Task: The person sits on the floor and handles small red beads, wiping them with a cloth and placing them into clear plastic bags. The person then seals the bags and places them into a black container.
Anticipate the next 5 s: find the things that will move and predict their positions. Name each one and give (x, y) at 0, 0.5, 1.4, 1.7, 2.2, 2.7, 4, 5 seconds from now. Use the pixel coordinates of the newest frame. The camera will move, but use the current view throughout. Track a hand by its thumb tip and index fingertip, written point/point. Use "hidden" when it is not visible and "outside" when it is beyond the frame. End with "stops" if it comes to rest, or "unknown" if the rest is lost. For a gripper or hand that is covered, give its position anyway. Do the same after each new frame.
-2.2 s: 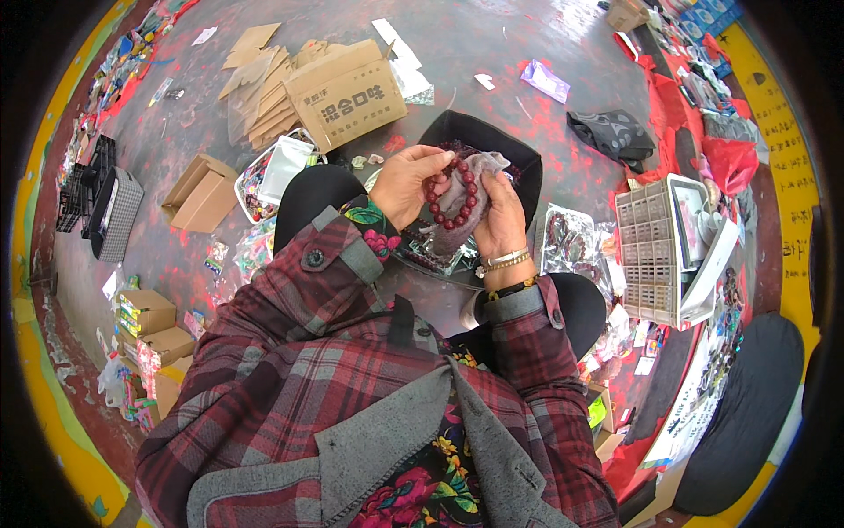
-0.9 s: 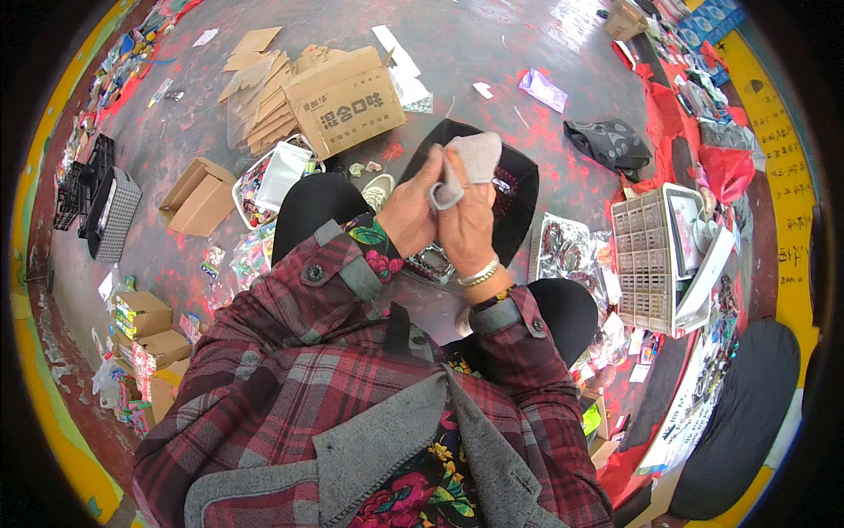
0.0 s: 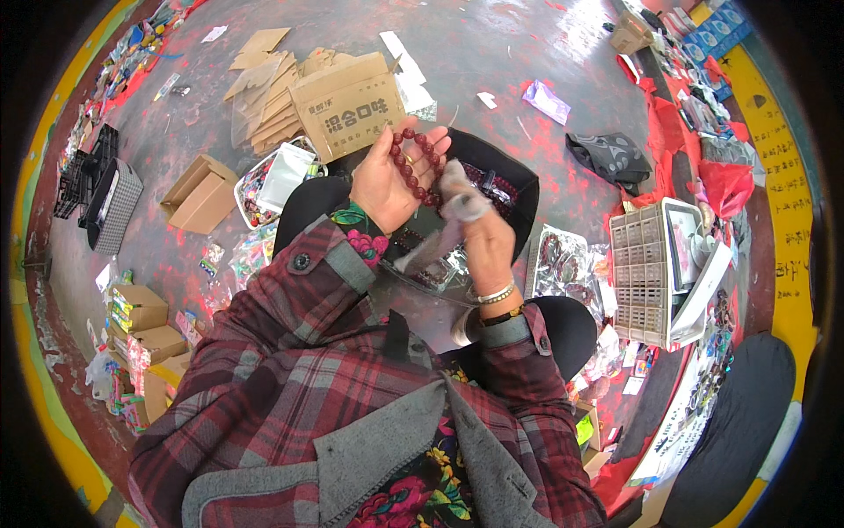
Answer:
red bead bracelet: (418, 166) (416, 162) (412, 155) (416, 162) (440, 188) (454, 200) (462, 236) (445, 265)
grey wiping cloth: (451, 214) (453, 169) (460, 236) (436, 253) (433, 276) stops
left hand: (387, 130)/(421, 120) (424, 144)/(460, 148) (381, 116)/(410, 116) (384, 120)/(425, 124) (420, 146)/(450, 140) (452, 173)/(474, 165) (450, 180)/(473, 189) (258, 204)/(277, 202)
right hand: (469, 213)/(458, 187) (431, 203)/(433, 167) (470, 225)/(466, 219) (429, 284)/(432, 281) (451, 214)/(485, 177) (441, 220)/(462, 183) (449, 242)/(453, 210) (439, 257)/(434, 243)

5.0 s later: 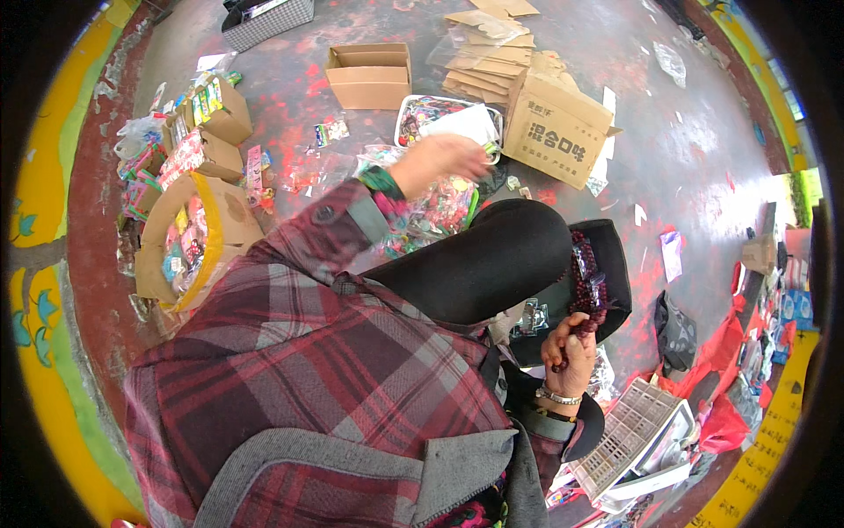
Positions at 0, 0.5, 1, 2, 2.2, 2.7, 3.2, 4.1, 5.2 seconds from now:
red bead bracelet: (570, 343) (577, 338) (571, 340) (698, 385) (676, 354) (676, 344) (684, 364) (665, 338) (679, 368)
clear plastic bag: hidden hidden hidden (678, 325) (652, 336) (647, 330) (654, 315) (643, 321) (678, 311)
left hand: (464, 151)/(476, 163) (341, 187)/(339, 188) (356, 181)/(353, 174) (691, 293)/(692, 290) (667, 318)/(668, 313) (655, 314)/(657, 311) (662, 296)/(663, 293) (646, 303)/(650, 303) (666, 299)/(680, 301)
right hand: (573, 335)/(573, 320) (595, 325)/(590, 316) (589, 325)/(584, 317) (688, 360)/(700, 356) (662, 348)/(669, 343) (660, 337)/(661, 336) (674, 344)/(681, 345) (656, 331)/(656, 330) (682, 349)/(674, 349)

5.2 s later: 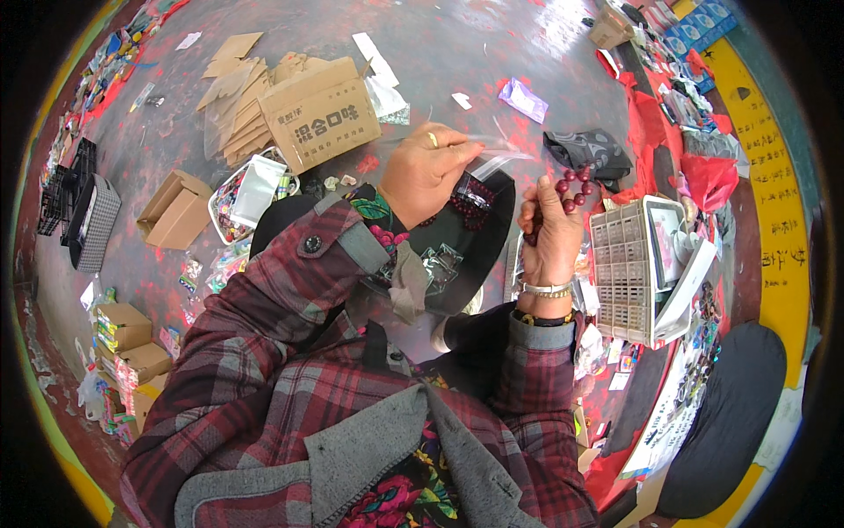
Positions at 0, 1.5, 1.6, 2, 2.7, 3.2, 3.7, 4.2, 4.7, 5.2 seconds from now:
red bead bracelet: (564, 198) (538, 207) (529, 206) (501, 202) (510, 199) (534, 194) (488, 219) (489, 231) (490, 233) (497, 224)
clear plastic bag: (491, 156) (486, 209) (484, 205) (473, 210) (475, 219) (477, 207) (483, 217) (479, 232) (473, 238) (470, 237)
left hand: (467, 159)/(481, 146) (486, 207)/(490, 196) (486, 202)/(490, 192) (466, 188)/(475, 188) (457, 194)/(465, 190) (463, 188)/(458, 187) (474, 203)/(472, 200) (477, 232)/(482, 227) (477, 239)/(482, 234) (478, 229)/(478, 228)
right hand: (547, 179)/(539, 187) (522, 216)/(519, 208) (514, 214)/(514, 207) (497, 210)/(503, 204) (495, 207)/(500, 204) (513, 199)/(519, 197) (485, 237)/(503, 233) (484, 245)/(502, 238) (499, 235)/(500, 211) (518, 215)/(515, 201)

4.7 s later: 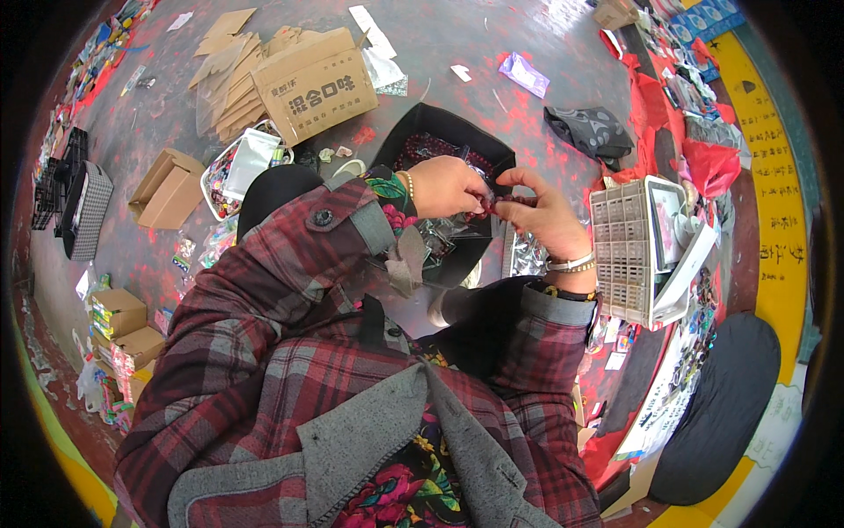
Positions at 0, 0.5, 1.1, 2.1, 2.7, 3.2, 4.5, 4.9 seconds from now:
red bead bracelet: (493, 203) (501, 194) (494, 198) (483, 192) (472, 206) (474, 199) (493, 114) (498, 122)
clear plastic bag: (475, 209) (472, 207) (470, 210) (470, 208) (462, 218) (472, 207) (488, 109) (489, 115)
left hand: (479, 210)/(484, 204) (481, 199)/(480, 199) (479, 189)/(489, 193) (486, 173)/(498, 179) (488, 169)/(501, 179) (484, 159)/(496, 169) (460, 103)/(475, 98) (467, 117)/(480, 111)
right hand: (502, 205)/(504, 182) (522, 185)/(520, 171) (520, 194)/(514, 179) (508, 190)/(511, 176) (494, 196)/(492, 179) (510, 185)/(505, 171) (532, 161)/(525, 154) (536, 160)/(535, 158)

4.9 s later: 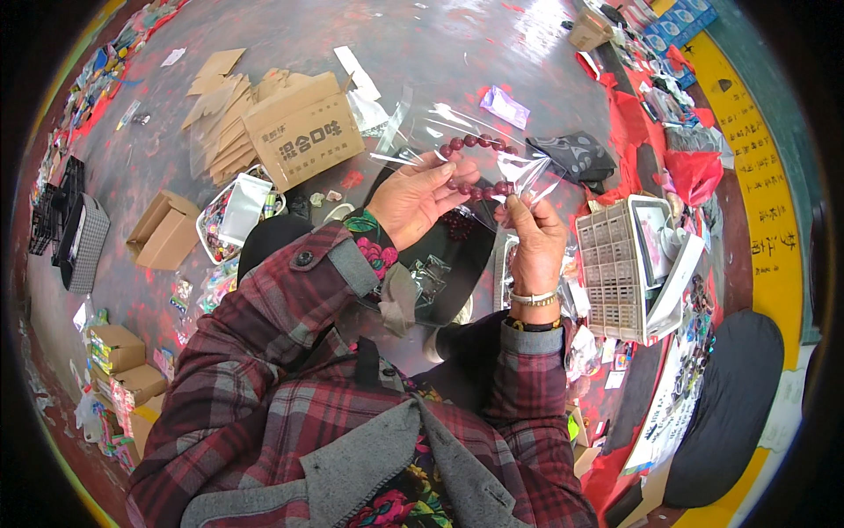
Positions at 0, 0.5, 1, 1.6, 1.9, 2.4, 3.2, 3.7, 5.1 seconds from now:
red bead bracelet: (476, 166) (476, 178) (476, 188) (453, 191) (467, 204) (463, 206) (472, 200) (471, 203) (467, 234)
clear plastic bag: (467, 161) (504, 242) (474, 177) (451, 181) (466, 202) (463, 203) (471, 194) (469, 204) (466, 223)
left hand: (446, 164)/(458, 157) (457, 245)/(459, 255) (448, 186)/(473, 210) (440, 168)/(460, 170) (451, 185)/(463, 197) (446, 184)/(457, 192) (443, 200)/(449, 195) (448, 203)/(457, 197) (458, 198)/(469, 198)
right hand: (514, 200)/(513, 198) (506, 218)/(518, 224) (511, 195)/(504, 193) (505, 198)/(488, 195) (495, 198)/(479, 200) (502, 196)/(482, 199) (503, 204)/(500, 193) (497, 211)/(497, 202) (505, 200)/(493, 195)

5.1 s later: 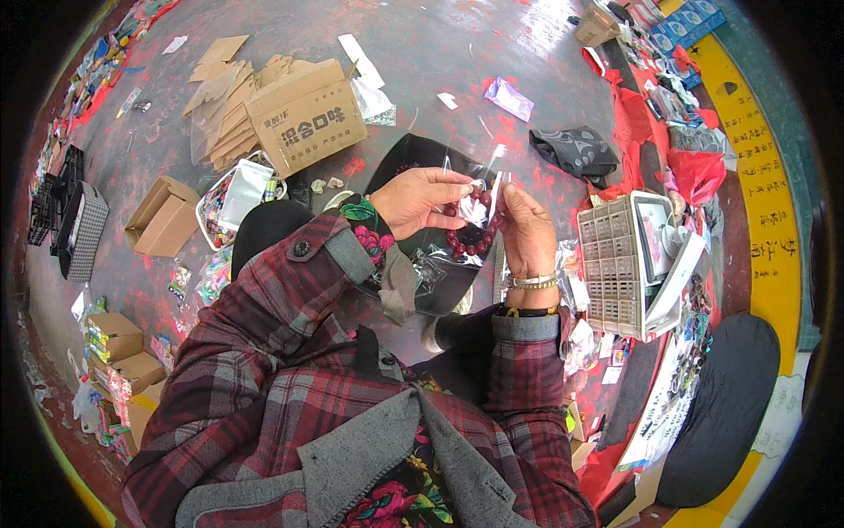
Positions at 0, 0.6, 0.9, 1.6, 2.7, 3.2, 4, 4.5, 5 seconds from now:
red bead bracelet: (471, 222) (468, 227) (469, 226) hidden (464, 216) (420, 197) (421, 177) (419, 180) (410, 190)
clear plastic bag: (470, 211) (470, 205) (470, 206) (470, 219) (474, 208) (426, 184) (436, 163) (437, 166) (428, 173)
thin clear peel-off strip: hidden hidden hidden hidden (523, 191) (544, 193) hidden hidden hidden
left hand: (462, 185)/(474, 186) (454, 162)/(471, 165) (455, 161)/(472, 160) (476, 198)/(491, 196) (465, 191)/(478, 192) (431, 148)/(441, 154) (413, 133)/(425, 138) (417, 137)/(430, 141) (416, 140)/(431, 145)
right hand: (510, 189)/(498, 183) (510, 190)/(497, 188) (513, 189)/(502, 188) (484, 204)/(485, 187) (550, 188)/(551, 187) (578, 194)/(574, 193) (517, 217)/(518, 218) (477, 227)/(482, 225) (448, 242)/(449, 241)

